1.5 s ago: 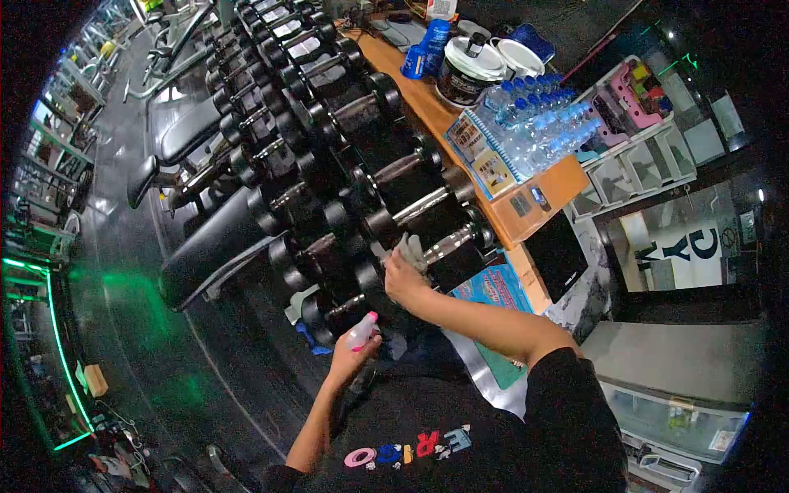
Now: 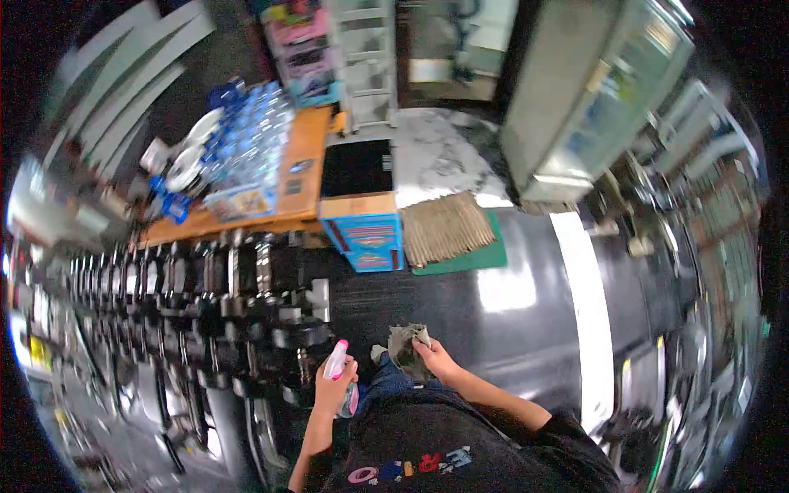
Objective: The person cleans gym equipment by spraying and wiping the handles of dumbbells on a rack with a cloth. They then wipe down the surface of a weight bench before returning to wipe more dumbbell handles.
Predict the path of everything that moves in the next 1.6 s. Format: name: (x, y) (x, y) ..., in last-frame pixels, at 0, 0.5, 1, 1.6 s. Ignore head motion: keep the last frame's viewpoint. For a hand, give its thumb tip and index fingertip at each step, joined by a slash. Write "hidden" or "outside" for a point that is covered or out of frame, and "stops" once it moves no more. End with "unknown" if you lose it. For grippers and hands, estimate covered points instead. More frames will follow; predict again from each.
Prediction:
clear spray bottle with pink nozzle: (341, 380) (452, 413) (504, 420) (594, 474)
gray cleaning cloth: (407, 346) (501, 418) (507, 484) outside
left hand: (354, 363)/(351, 359) (473, 409)/(471, 396) (524, 416)/(522, 407) (607, 474)/(601, 468)
right hand: (413, 341)/(406, 342) (506, 420)/(503, 410) (515, 486)/(512, 480) outside

